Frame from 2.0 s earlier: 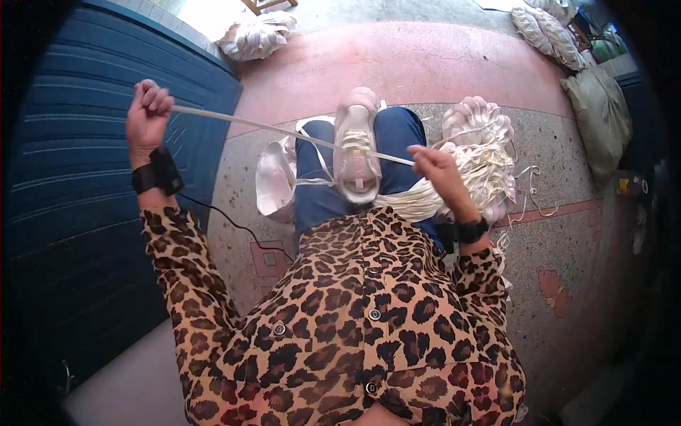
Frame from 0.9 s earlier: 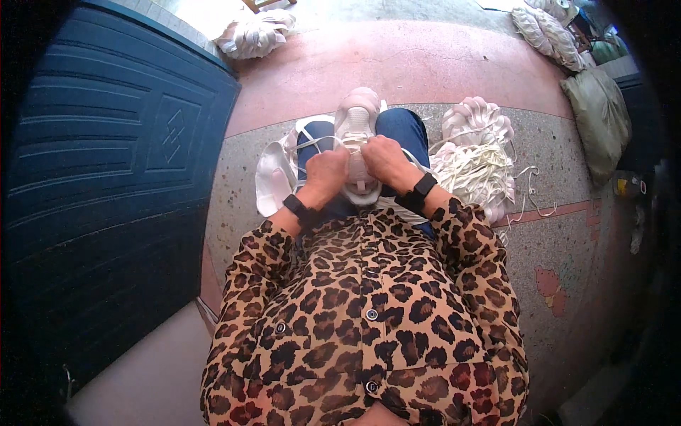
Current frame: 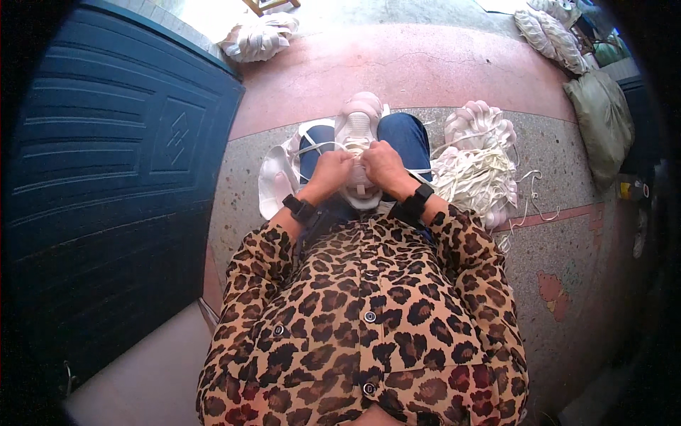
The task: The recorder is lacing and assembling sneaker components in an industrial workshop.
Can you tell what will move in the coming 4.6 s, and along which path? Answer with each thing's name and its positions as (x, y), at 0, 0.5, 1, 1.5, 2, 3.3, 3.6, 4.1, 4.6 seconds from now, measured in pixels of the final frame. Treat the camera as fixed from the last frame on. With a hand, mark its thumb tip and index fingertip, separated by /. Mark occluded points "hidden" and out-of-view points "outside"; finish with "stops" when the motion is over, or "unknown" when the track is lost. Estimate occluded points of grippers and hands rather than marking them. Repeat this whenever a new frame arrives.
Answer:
left hand: (352, 160)/(353, 160) (352, 160)/(352, 160) (350, 159)/(346, 161) (346, 145)/(347, 153) (349, 162)/(347, 162) (362, 160)/(357, 159) (366, 152)/(357, 160) (362, 153)/(356, 161) (199, 138)/(204, 134)
right hand: (365, 163)/(367, 163) (359, 159)/(359, 151) (361, 155)/(364, 147) (367, 143)/(364, 146) (383, 150)/(381, 148) (348, 138)/(350, 134) (337, 124)/(335, 115) (377, 166)/(381, 167) (545, 212)/(548, 207)

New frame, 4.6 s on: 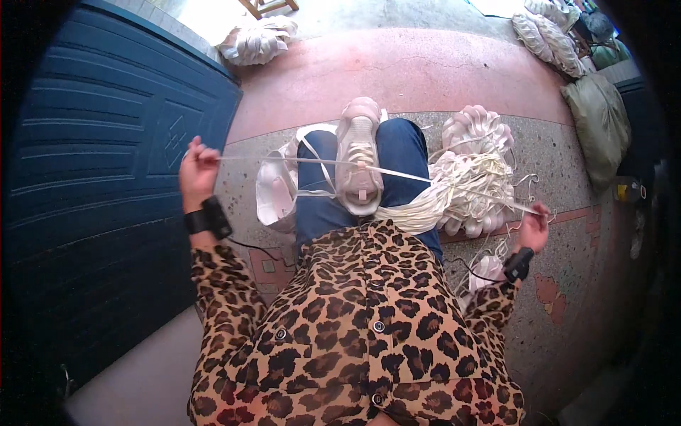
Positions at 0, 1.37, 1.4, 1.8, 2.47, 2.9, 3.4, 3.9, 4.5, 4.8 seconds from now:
white shoelace: (361, 160) (358, 159) (358, 159) (365, 159) (360, 161) (361, 159) (361, 159) (361, 158) (361, 158) (357, 138)
left hand: (196, 143)/(201, 140) (305, 122)/(315, 120) (301, 118)/(311, 117) (299, 170)/(298, 166) (340, 180)/(340, 185) (336, 173)/(335, 172) (343, 173)/(341, 171) (343, 172)/(342, 170) (348, 184)/(342, 174) (336, 161)/(335, 155)
right hand: (543, 215)/(546, 210) (430, 138)/(422, 126) (435, 135)/(425, 122) (439, 174)/(443, 168) (390, 176)/(388, 175) (385, 173)/(386, 171) (380, 171)/(380, 171) (372, 179)/(381, 174) (382, 176)/(381, 170) (379, 155)/(378, 151)

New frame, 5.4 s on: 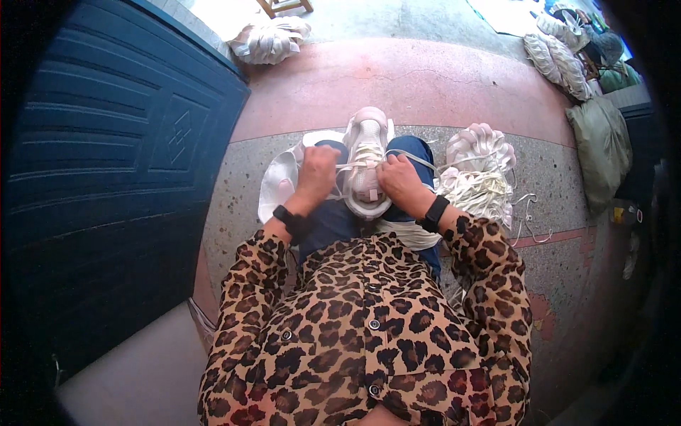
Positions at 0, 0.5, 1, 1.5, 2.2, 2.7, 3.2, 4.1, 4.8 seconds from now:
left hand: (336, 164)/(341, 157) (342, 166)/(347, 158) (338, 164)/(339, 163) (339, 155)/(341, 154) (349, 156)/(354, 151) (379, 154)/(385, 156) (303, 137)/(306, 142) (337, 180)/(336, 181) (349, 177)/(347, 178)
right hand: (385, 180)/(385, 177) (523, 152)/(511, 147) (540, 157)/(526, 159) (361, 177)/(362, 177) (558, 163)/(555, 192) (489, 84)/(471, 104) (407, 187)/(405, 186) (394, 180)/(394, 178) (390, 182)/(389, 179)

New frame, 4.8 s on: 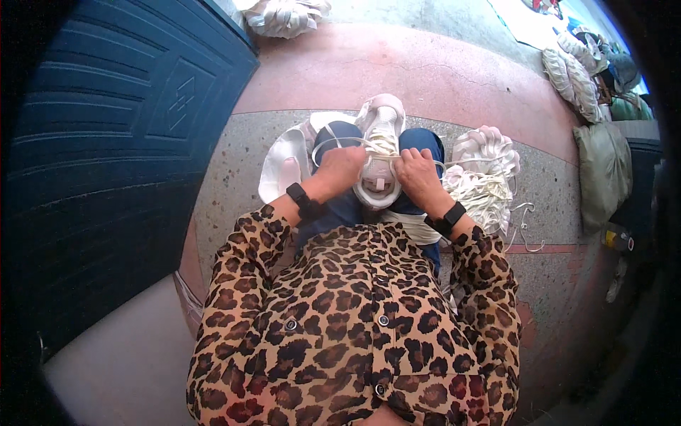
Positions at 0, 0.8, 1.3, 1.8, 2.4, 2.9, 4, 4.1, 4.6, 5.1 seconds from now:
pink and white sneaker upper: (380, 152) (384, 150) (384, 150) (384, 155) (377, 151) (375, 152) (371, 113) stops
white shoelace: (380, 148) (386, 146) (390, 147) (392, 135) (358, 136) stops
pink and white sneaker upper: (285, 167) (285, 167) (285, 167) (285, 167) (284, 169) (276, 169) (376, 160) (377, 162) (374, 179) (370, 181)
white shoelace: (328, 179) (328, 179) (328, 179) (328, 179) (328, 179) (328, 178) (331, 154) (332, 154) (328, 166) (350, 163)
left hand: (361, 161)/(359, 162) (374, 176)/(370, 169) (388, 158)/(385, 155) (395, 115)/(396, 123) (285, 124)/(281, 120) (250, 159)/(243, 161) (309, 168)/(310, 157) (309, 167)/(308, 159) (306, 174)/(313, 162) (325, 181)/(325, 170)
right hand: (402, 171)/(402, 168) (398, 173)/(400, 170) (399, 166)/(400, 166) (400, 116)/(397, 117) (436, 143)/(439, 137) (392, 171)/(391, 165) (427, 143)/(419, 136) (427, 147)/(419, 140) (422, 185)/(411, 161) (403, 188)/(397, 173)

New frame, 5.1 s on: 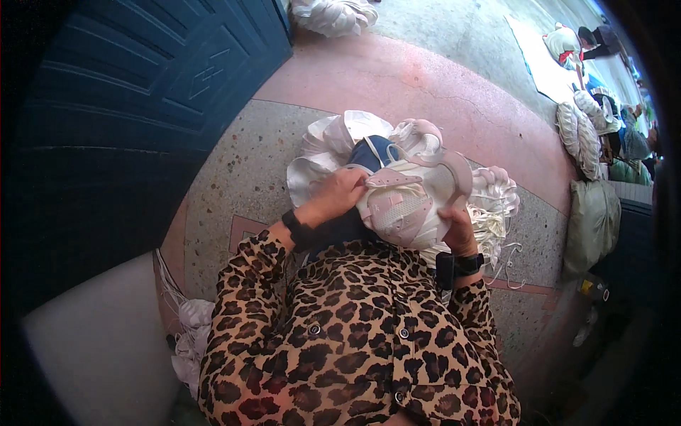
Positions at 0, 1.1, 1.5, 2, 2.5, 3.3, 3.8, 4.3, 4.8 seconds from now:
pink and white sneaker upper: (416, 141) (416, 141) (416, 141) (416, 141) (416, 141) (416, 141) (418, 175) (418, 174) (429, 186)
white shoelace: (404, 151) hidden hidden hidden hidden hidden (415, 171) (418, 169) (437, 172)
pink and white sneaker upper: (412, 202) (407, 196) (409, 196) (405, 197) (400, 201) (439, 163) (396, 126) (388, 124) (383, 125)
white shoelace: (386, 179) (395, 120) (408, 93) (410, 169) (400, 166) hidden hidden hidden hidden
white-lined sneaker upper: (306, 179) (306, 179) (306, 179) (305, 183) (303, 166) (375, 219) stops
left hand: (364, 191)/(366, 181) (382, 60)/(375, 64) (382, 13)/outside (317, 179)/(318, 180) (299, 154)/(294, 159) (390, 200)/(398, 174) (384, 167)/(385, 157) (375, 166)/(376, 153) (374, 161)/(374, 154)
right hand: (434, 213)/(431, 199) (435, 190)/(424, 179) (434, 193)/(423, 182) (441, 201)/(428, 191) (428, 200)/(415, 190) (464, 125)/(454, 118) (416, 172)/(413, 171) (409, 162)/(408, 164) (479, 171)/(466, 172)

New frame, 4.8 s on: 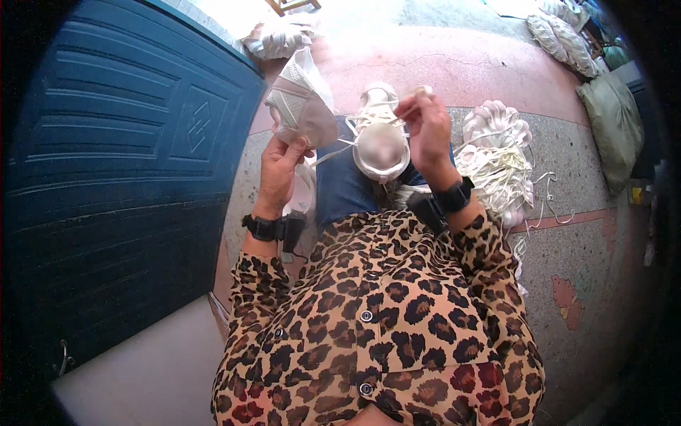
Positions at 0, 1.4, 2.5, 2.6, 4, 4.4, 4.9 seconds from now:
pink and white sneaker upper: (381, 136) (392, 66) stops
pink and white sneaker upper: (302, 102) (320, 99) (390, 139) (390, 138) (377, 159) stops
white shoelace: hidden hidden (383, 115) (382, 113) (372, 129) (372, 133) (364, 132)
left hand: (303, 139)/(305, 133) (313, 148)/(316, 132) (387, 196)/(393, 185) (386, 195)/(391, 183) (359, 178)/(351, 173) (338, 148)/(339, 149) (355, 136)/(356, 133)
right hand: (423, 92)/(410, 100) (306, 153)/(304, 151) (432, 164)/(436, 154) (428, 162)/(434, 150) (400, 171)/(402, 154) (449, 162)/(448, 155) (373, 135)/(373, 130)

